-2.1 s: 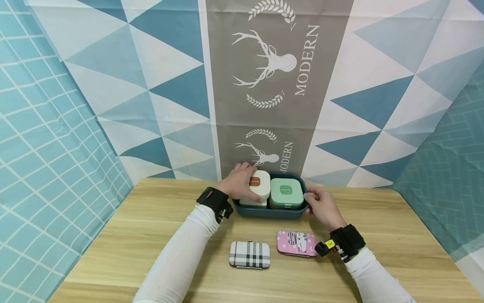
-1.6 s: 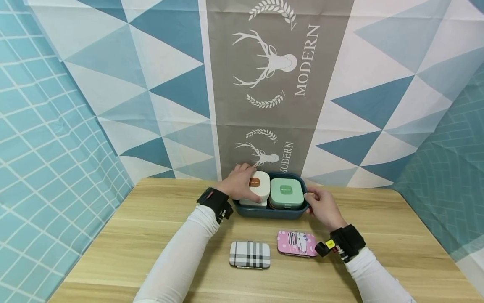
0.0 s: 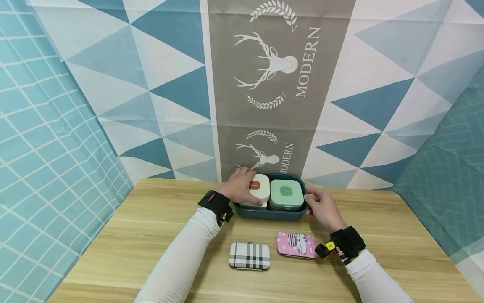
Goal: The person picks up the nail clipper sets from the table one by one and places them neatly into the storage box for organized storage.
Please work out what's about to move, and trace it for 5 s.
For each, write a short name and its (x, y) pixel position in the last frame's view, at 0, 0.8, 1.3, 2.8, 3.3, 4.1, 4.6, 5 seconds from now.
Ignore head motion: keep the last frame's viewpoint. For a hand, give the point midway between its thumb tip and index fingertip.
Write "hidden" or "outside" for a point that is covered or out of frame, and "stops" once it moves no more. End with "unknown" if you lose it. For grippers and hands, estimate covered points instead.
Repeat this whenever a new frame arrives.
left hand: (255, 188) (253, 184) (247, 174) (229, 189) stops

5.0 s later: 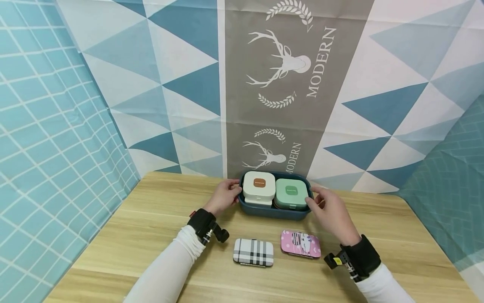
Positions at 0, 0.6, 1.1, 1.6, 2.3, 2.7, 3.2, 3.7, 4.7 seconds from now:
pink cartoon nail clipper case: (301, 244) (301, 244) (301, 244) (301, 244) (301, 242) (301, 242) (300, 242) (300, 242) (301, 232)
right hand: (306, 195) (301, 211) (299, 231) (297, 240) (296, 246) (296, 247) (296, 246) (296, 245) (297, 236)

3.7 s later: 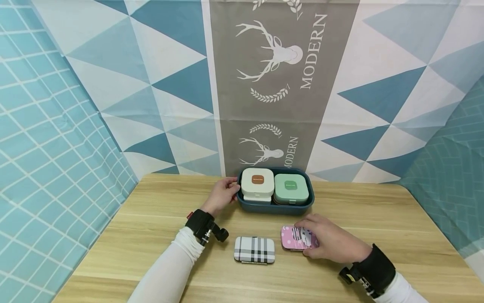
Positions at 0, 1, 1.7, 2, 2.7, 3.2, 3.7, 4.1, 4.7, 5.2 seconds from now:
pink cartoon nail clipper case: (301, 238) (301, 228) (301, 215) (301, 208) (298, 192) (295, 183) (293, 177) (290, 175) stops
right hand: (296, 242) (297, 233) (298, 218) (297, 212) (295, 195) (293, 185) (291, 179) (289, 177) stops

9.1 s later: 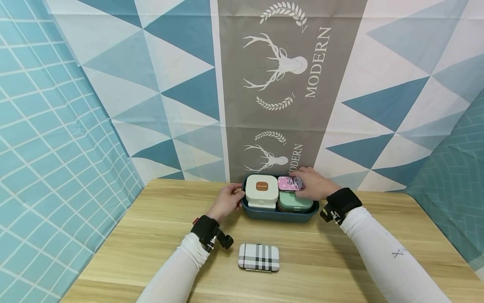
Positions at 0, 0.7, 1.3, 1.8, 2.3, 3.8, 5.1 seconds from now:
right hand: (290, 184) (291, 184) (291, 185) (290, 187) (289, 191) (283, 220) (265, 246)

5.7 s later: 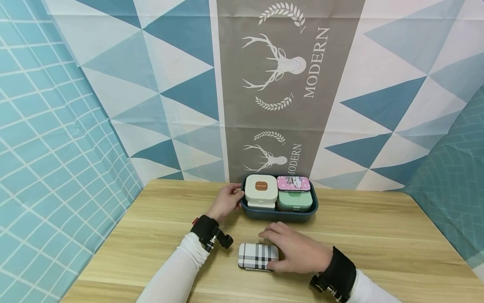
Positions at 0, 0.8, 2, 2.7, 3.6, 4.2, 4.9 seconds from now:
black and white plaid nail clipper case: (259, 257) (258, 257) (259, 257) (260, 257) (261, 257) (264, 255) (270, 247)

